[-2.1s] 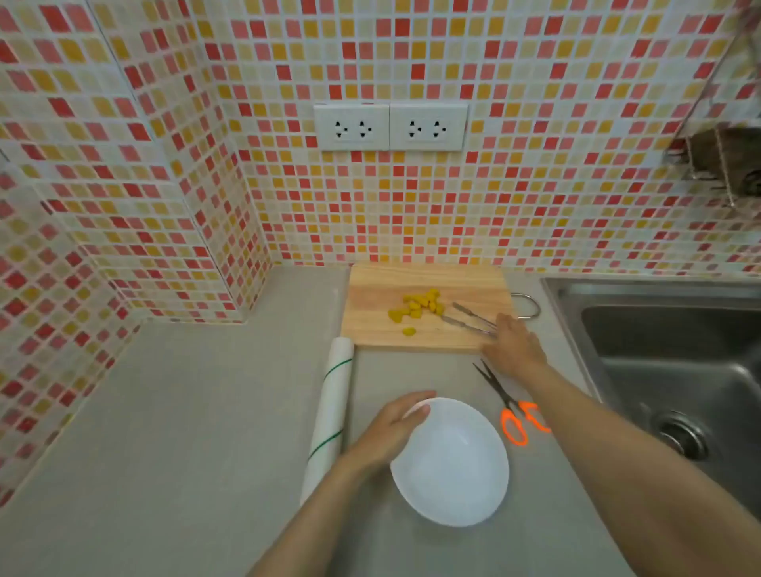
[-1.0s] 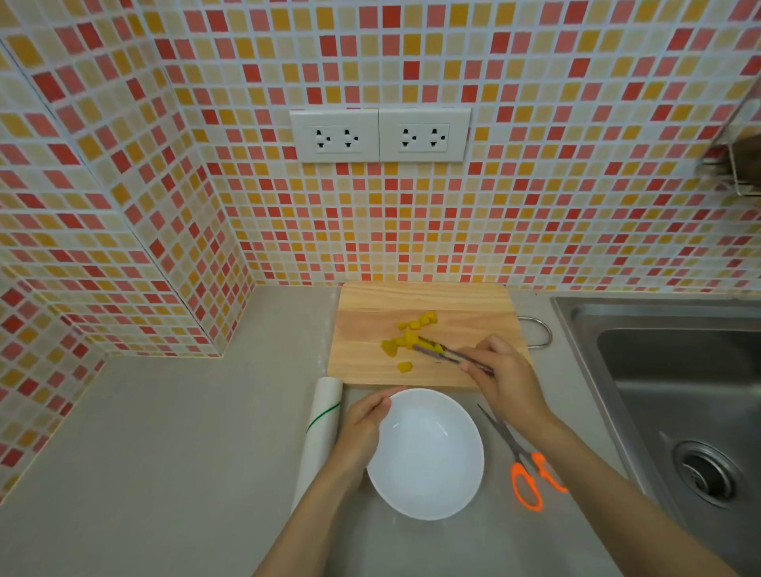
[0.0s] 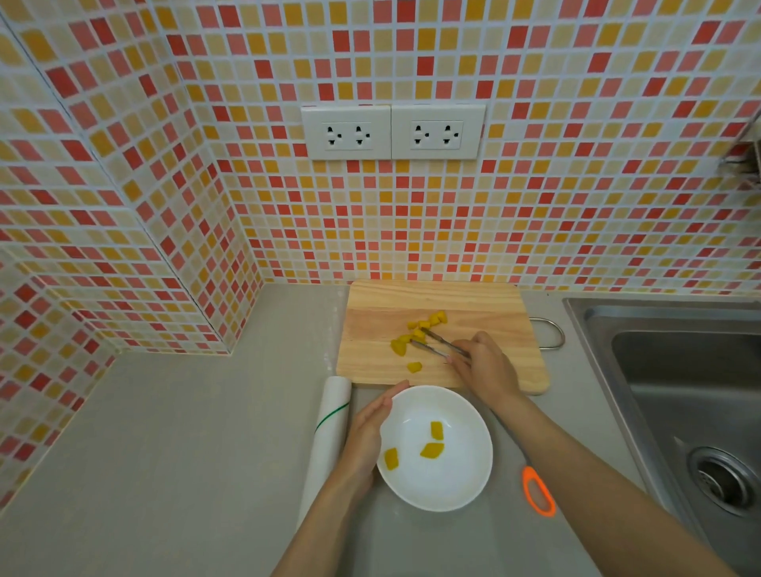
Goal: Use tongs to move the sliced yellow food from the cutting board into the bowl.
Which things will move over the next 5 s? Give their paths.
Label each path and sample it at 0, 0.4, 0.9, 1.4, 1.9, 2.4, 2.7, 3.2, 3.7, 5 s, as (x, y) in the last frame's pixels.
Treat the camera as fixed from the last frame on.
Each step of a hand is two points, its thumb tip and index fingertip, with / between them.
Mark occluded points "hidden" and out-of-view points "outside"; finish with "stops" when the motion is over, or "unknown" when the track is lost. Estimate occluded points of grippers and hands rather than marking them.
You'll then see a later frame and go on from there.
metal tongs: (445, 347) (447, 345) (435, 345) (476, 420) (438, 352) (442, 357) (470, 419) (468, 363) (436, 374) (462, 340)
yellow food piece: hidden hidden (410, 336) (421, 414) (410, 455) stops
right hand: (448, 354)/(449, 345) (452, 349)/(450, 343) (437, 346)/(436, 347) (486, 428)/(472, 412) (438, 357)/(436, 344) (449, 364)/(443, 355) (476, 428)/(465, 400) (470, 372)/(469, 359) (439, 380)/(434, 364) (464, 347)/(465, 336)

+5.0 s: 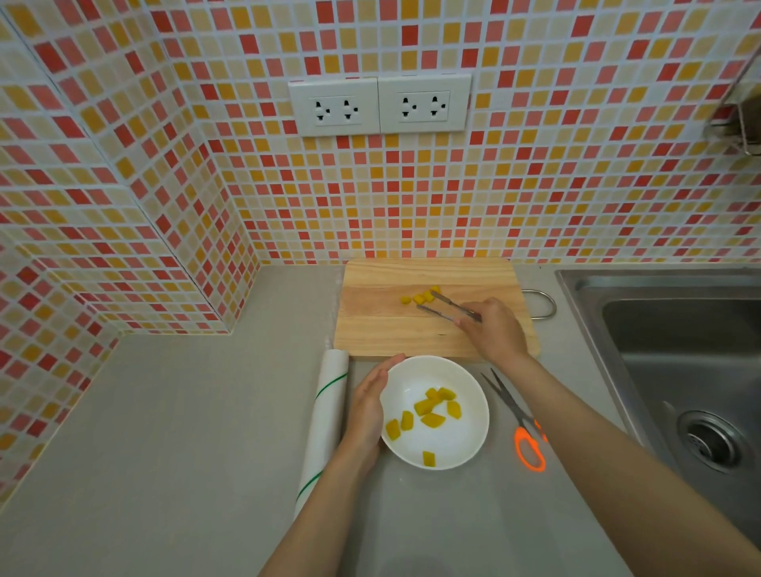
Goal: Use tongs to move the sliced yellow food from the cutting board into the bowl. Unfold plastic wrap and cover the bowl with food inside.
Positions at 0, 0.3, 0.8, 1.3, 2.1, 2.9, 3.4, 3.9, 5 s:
metal tongs: (454, 310) (443, 297) (444, 299) (454, 316) (461, 301) (474, 399) (432, 303) (432, 310) (473, 323)
left hand: (388, 369)/(408, 359) (388, 370)/(408, 361) (388, 371)/(407, 360) (389, 370)/(407, 360) (389, 369)/(409, 359) (391, 369)/(407, 359) (388, 370)/(409, 359) (387, 369)/(408, 360) (335, 367)/(344, 348)
right hand: (457, 318)/(457, 308) (450, 308)/(451, 303) (448, 306)/(451, 297) (464, 321)/(454, 314) (460, 303)/(466, 310) (480, 403)/(462, 392) (431, 308)/(436, 315) (435, 314)/(429, 305) (477, 334)/(485, 320)

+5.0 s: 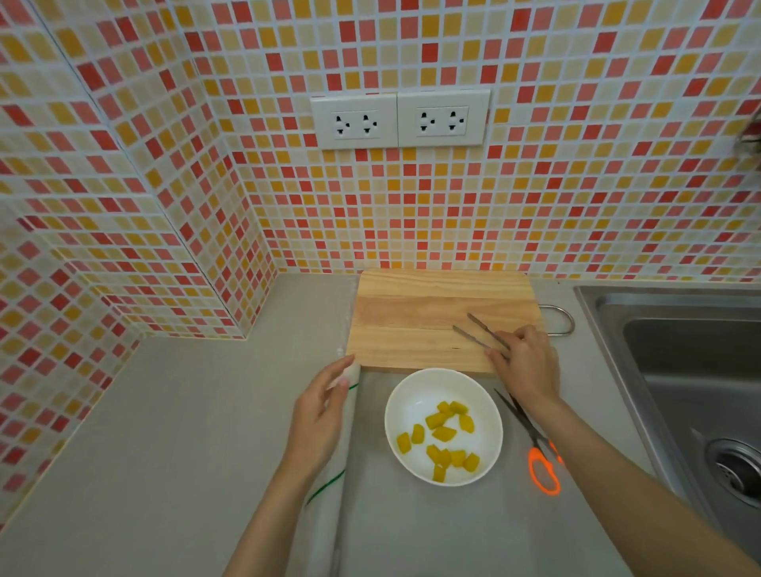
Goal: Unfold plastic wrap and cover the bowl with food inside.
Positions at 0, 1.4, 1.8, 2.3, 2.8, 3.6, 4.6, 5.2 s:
metal tongs: (487, 338) (495, 361) stops
roll of plastic wrap: (333, 458) (313, 410) (317, 403) (315, 398) (317, 395) (333, 413) (331, 432) (315, 459)
left hand: (346, 378)/(356, 359) (283, 396)/(303, 382) (288, 396)/(295, 372) (286, 397)/(288, 373) (289, 391)/(288, 367) (305, 411)/(312, 376) (312, 438)/(299, 368) (298, 453)/(297, 361)
right hand: (491, 349)/(499, 335) (348, 459)/(352, 466) (361, 449)/(365, 456) (367, 447)/(372, 450) (385, 431)/(381, 441) (367, 408)/(363, 423) (314, 385)/(318, 397) (307, 391)/(306, 418)

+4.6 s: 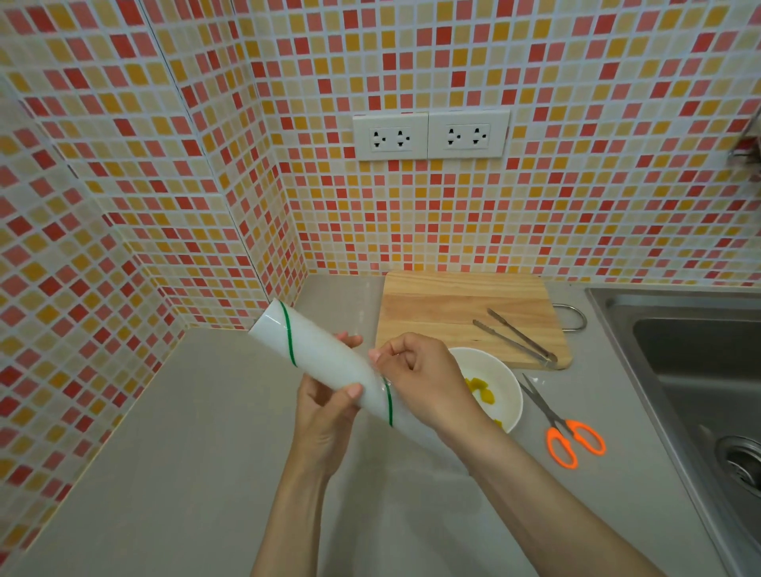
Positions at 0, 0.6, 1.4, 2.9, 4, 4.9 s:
roll of plastic wrap: (378, 394) (364, 418) (336, 425) (351, 411) (346, 399) (355, 387)
left hand: (372, 385)/(353, 336) (361, 397)/(350, 331) (341, 391)/(357, 364) (345, 353)/(362, 319) (340, 340)/(356, 313) (355, 332)/(352, 289)
right hand: (367, 349)/(371, 360) (365, 350)/(369, 367) (358, 354)/(354, 357) (362, 308)/(364, 310) (360, 298)/(357, 293) (388, 285)/(381, 298)

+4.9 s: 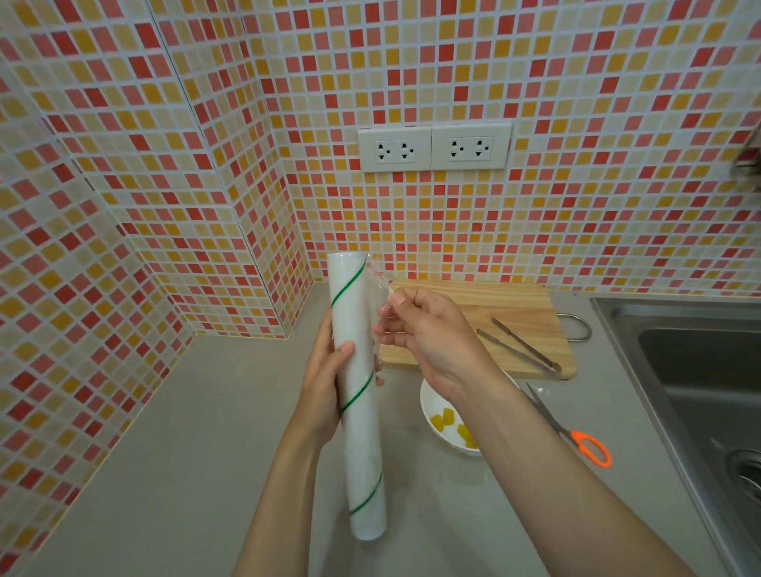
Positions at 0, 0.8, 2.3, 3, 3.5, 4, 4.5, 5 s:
roll of plastic wrap: (358, 395) (380, 387) (398, 402) (404, 415) (401, 421) stops
left hand: (358, 341)/(355, 298) (405, 336)/(400, 323) (422, 352)/(401, 331) (417, 369)/(395, 345) (416, 369)/(395, 347) stops
right hand: (390, 295)/(383, 308) (429, 295)/(423, 310) (548, 343)/(545, 352) (505, 387)/(496, 385) (504, 389)/(498, 393) (495, 384)/(494, 384) (480, 331)/(462, 339) (507, 333)/(465, 348)

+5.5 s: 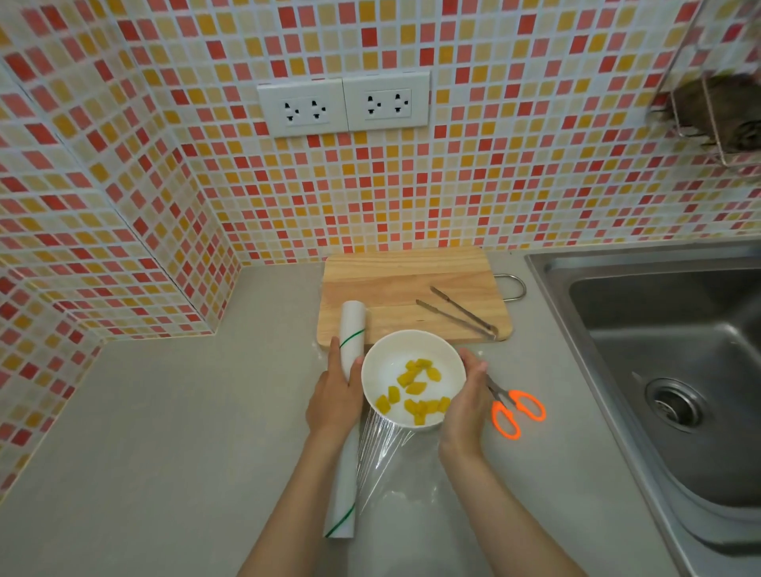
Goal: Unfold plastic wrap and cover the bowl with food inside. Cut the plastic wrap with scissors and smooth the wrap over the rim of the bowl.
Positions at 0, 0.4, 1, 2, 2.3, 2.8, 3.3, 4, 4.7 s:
roll of plastic wrap: (347, 415) (346, 415) (341, 415) (322, 414) (322, 410) (324, 408) (325, 408) (329, 411) (323, 416)
orange-handled scissors: (498, 393) (498, 393) (498, 393) (498, 393) (498, 397) (505, 392) (371, 567) (348, 499) (321, 459)
left hand: (358, 355)/(334, 335) (356, 355)/(332, 335) (343, 358)/(328, 334) (314, 361)/(303, 338) (314, 363)/(303, 338) (315, 361)/(304, 336) (314, 363)/(304, 340) (314, 368)/(303, 345) (306, 372)/(297, 349)
right hand: (479, 361)/(450, 348) (464, 356)/(479, 337) (393, 433)/(402, 321) (422, 383)/(440, 310) (507, 398)/(518, 400) (511, 399)/(508, 393) (363, 575)/(378, 568) (334, 487)/(357, 505) (314, 434)/(340, 464)

